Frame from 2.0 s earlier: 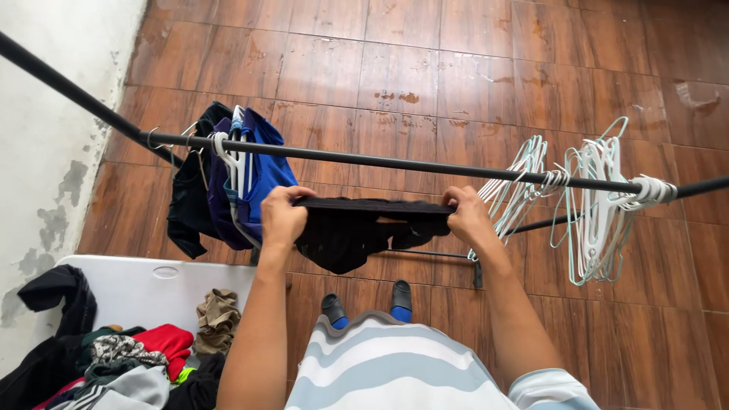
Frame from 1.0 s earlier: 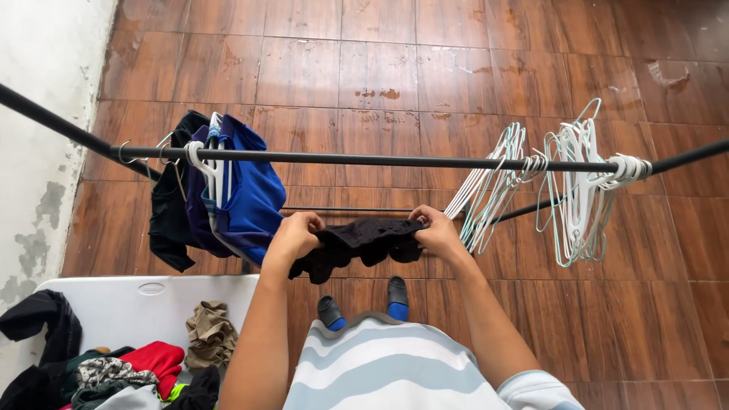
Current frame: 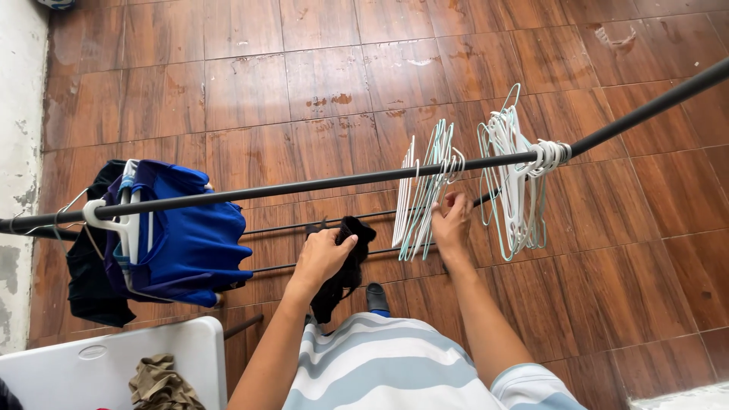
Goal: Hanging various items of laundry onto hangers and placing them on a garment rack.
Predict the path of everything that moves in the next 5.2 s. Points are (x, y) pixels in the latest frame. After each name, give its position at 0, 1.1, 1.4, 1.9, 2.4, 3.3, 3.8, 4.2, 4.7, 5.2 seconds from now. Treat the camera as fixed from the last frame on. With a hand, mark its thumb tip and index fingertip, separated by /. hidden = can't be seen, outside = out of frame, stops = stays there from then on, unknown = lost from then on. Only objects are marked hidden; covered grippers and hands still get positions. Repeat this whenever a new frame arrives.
black shorts: (345, 264) (383, 245) (373, 250) (351, 242) (365, 259) (370, 278) (349, 260) (350, 261) (332, 250) (336, 253)
bunch of white hangers: (407, 199) (398, 191) (390, 198) (378, 198) (386, 200) (388, 206) (390, 202) (380, 201) (366, 194) (368, 204)
bunch of pale green wire hangers: (431, 191) (423, 191) (417, 192) (396, 192) (400, 199) (408, 189) (408, 182) (405, 189) (400, 198) (407, 209)
left hand: (354, 236)/(348, 239) (388, 210)/(381, 214) (376, 215)/(370, 220) (390, 232)/(363, 222) (401, 247)/(379, 241) (395, 243)/(382, 250) (394, 242)/(382, 251) (381, 241)/(374, 248) (371, 237)/(366, 248) (373, 246)/(367, 257)
right hand: (436, 203)/(449, 199) (418, 199)/(423, 200) (406, 205)/(409, 204) (392, 220)/(398, 195) (392, 220)/(398, 183) (396, 207)/(389, 191) (392, 211)/(394, 212) (397, 212)/(396, 211) (395, 215)/(395, 223) (400, 206)/(399, 213)

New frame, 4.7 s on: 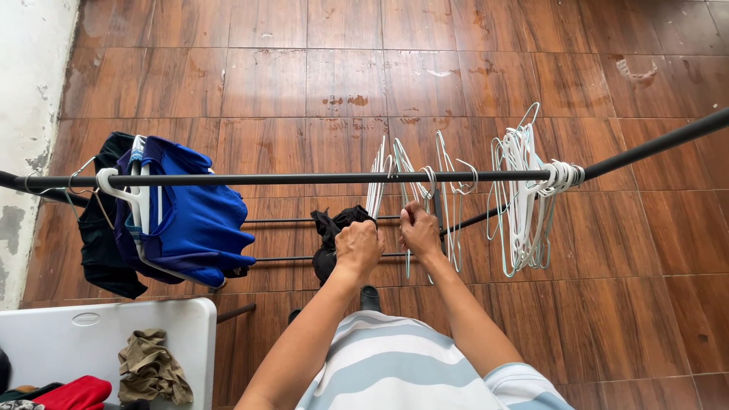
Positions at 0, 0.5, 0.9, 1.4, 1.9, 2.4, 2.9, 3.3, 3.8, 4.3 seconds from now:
black shorts: (337, 237) (341, 241) (345, 242) (361, 248) (358, 247) (366, 234) (370, 261) (324, 257) (333, 265) (323, 268)
bunch of white hangers: (377, 184) (376, 197) (376, 198) (389, 188) (381, 182) (401, 182) (398, 182) (392, 190) (346, 201) (346, 201)
bunch of pale green wire hangers: (410, 194) (413, 208) (420, 195) (423, 198) (424, 190) (427, 183) (415, 182) (407, 184) (394, 184) (356, 196)
left hand: (378, 228)/(372, 238) (378, 237)/(371, 248) (378, 235)/(370, 244) (384, 229)/(376, 236) (380, 227)/(373, 239) (398, 229)/(389, 234) (378, 235)/(371, 234) (344, 235)/(335, 237) (337, 240)/(330, 237) (337, 244)/(328, 250)
right hand: (403, 209)/(403, 217) (409, 201)/(407, 208) (415, 206)/(413, 211) (417, 213)/(417, 217) (419, 218)/(419, 219) (419, 214)/(424, 214) (403, 214)/(406, 196) (415, 217)/(420, 202) (416, 207)/(414, 215) (422, 196)/(421, 201)

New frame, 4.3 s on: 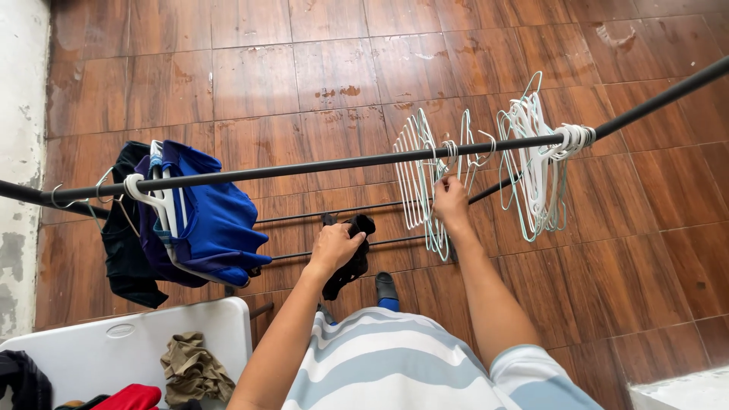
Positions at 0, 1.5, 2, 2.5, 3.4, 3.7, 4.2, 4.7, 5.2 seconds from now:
black shorts: (351, 257) (280, 256) (260, 246) (268, 289) (285, 228) (288, 260) (310, 264) (294, 267) (236, 259)
mint wire hanger: (437, 214) (359, 288) (342, 206) (414, 226) (318, 216) (307, 236) (309, 221) (286, 219) (229, 221)
left hand: (363, 233)/(353, 239) (282, 230)/(278, 222) (260, 219)/(263, 208) (273, 228)/(290, 214) (218, 205)/(215, 203) (221, 216)/(225, 216) (294, 246)/(279, 233) (263, 257)/(257, 253) (246, 252)/(241, 246)
right hand: (439, 180)/(437, 184) (361, 267)/(378, 275) (389, 204)/(380, 212) (398, 177)/(388, 202) (324, 223)/(332, 219) (317, 228)/(324, 240) (323, 206)/(327, 227) (332, 218)/(334, 212) (267, 226)/(271, 188)

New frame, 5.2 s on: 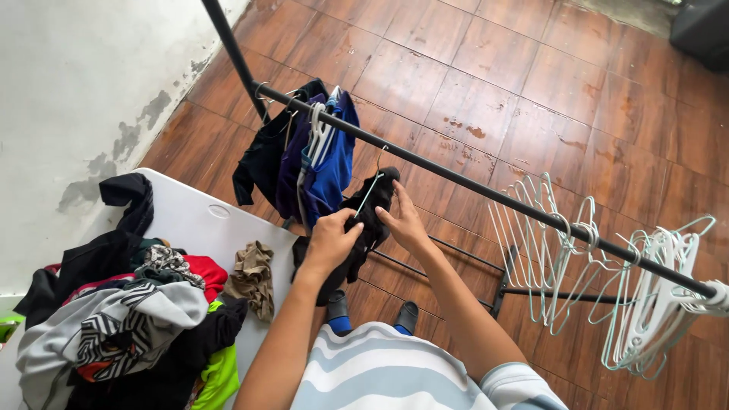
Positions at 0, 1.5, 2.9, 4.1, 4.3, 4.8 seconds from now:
black shorts: (362, 225) (398, 181) stops
grey shorts with patterned trim: (114, 328) (114, 328) (236, 293) (500, 270) (505, 272) (515, 292)
mint wire hanger: (371, 191) (395, 166) stops
left hand: (361, 223)/(358, 215) (259, 255)/(239, 239) (129, 401)/(110, 364) (520, 242)/(517, 245) (538, 247)/(527, 239) (532, 262)/(540, 246)
right hand: (378, 210)/(396, 180) (284, 250)/(275, 238) (287, 259)/(248, 252) (527, 301)/(536, 245) (529, 278)/(524, 262) (532, 265)/(527, 251)

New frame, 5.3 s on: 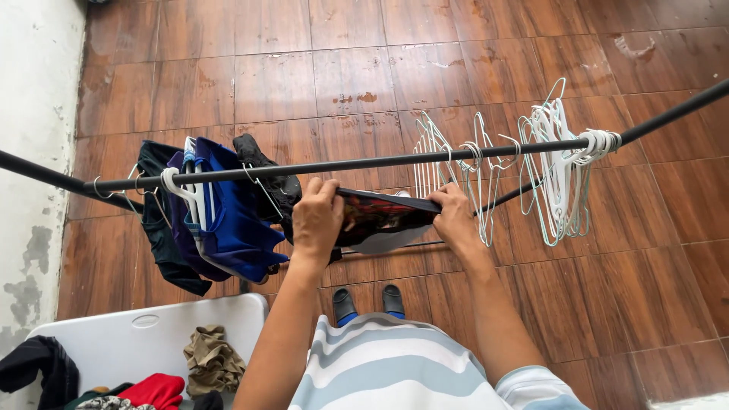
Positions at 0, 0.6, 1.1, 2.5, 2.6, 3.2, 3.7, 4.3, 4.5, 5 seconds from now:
grey shorts with patterned trim: (382, 220) (379, 225) (384, 227) (495, 256) (494, 253) (492, 240) (480, 248) (486, 241) (485, 240) (482, 250)
mint wire hanger: hidden hidden (483, 168) (505, 200) (505, 201) (520, 206) (533, 176) (550, 192) (550, 187) (654, 212)
white wire hanger: (485, 180) (485, 180) (485, 180) (490, 180) (485, 182) (489, 194) (483, 197) (482, 194) (485, 195) (474, 171)
left hand: (337, 193)/(336, 183) (330, 197)/(327, 188) (393, 209)/(393, 197) (510, 201)/(498, 199) (501, 199)/(491, 203) (500, 196)/(503, 198) (488, 199)/(483, 205) (494, 197)/(486, 202) (494, 197)/(485, 202) (477, 226)/(475, 220)
right hand: (438, 206)/(428, 198) (416, 205)/(418, 207) (446, 206)/(445, 205) (500, 196)/(499, 175) (501, 197)/(498, 176) (507, 195)/(497, 178) (531, 181)/(520, 164) (547, 179)/(542, 183) (548, 179)/(541, 177) (620, 179)/(610, 181)

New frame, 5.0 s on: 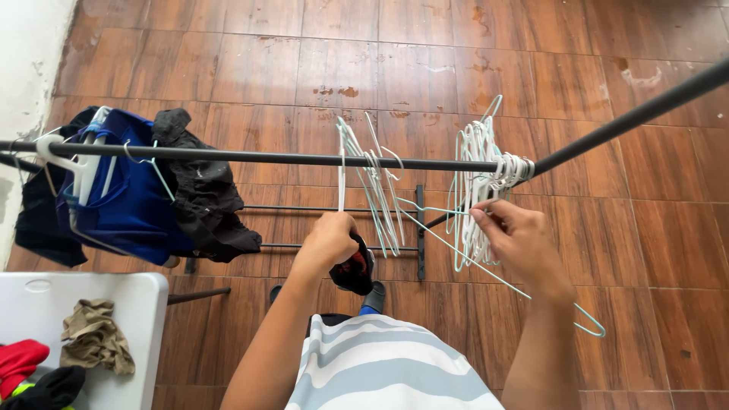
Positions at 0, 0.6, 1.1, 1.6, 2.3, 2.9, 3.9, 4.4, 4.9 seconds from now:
black shorts: (205, 191) (205, 191) (205, 191) (205, 191) (205, 191) (205, 191) (205, 191) (201, 163) (198, 158)
grey shorts with patterned trim: (353, 268) (256, 223) (166, 211) (84, 193) (133, 236) (204, 264) (198, 244) (235, 224) (213, 216)
mint wire hanger: (155, 166) (155, 166) (155, 166) (155, 166) (155, 166) (155, 166) (155, 166) (167, 163) (173, 164)
mint wire hanger: (496, 256) (340, 145) (292, 90) (182, 161) (184, 237) (202, 210) (190, 200) (216, 199) (206, 169)
left hand: (351, 242)/(353, 235) (236, 186)/(243, 172) (123, 153)/(111, 141) (15, 136)/(14, 125) (20, 190)/(22, 184) (174, 227)/(175, 231) (164, 225)/(170, 223) (193, 217)/(185, 198) (186, 214)/(192, 201)
right hand: (474, 214)/(472, 214) (371, 140)/(360, 153) (307, 125)/(293, 140) (240, 169)/(231, 181) (200, 236)/(208, 242) (206, 209)/(223, 228) (233, 219)/(229, 214) (247, 216)/(247, 210) (217, 200)/(220, 195)

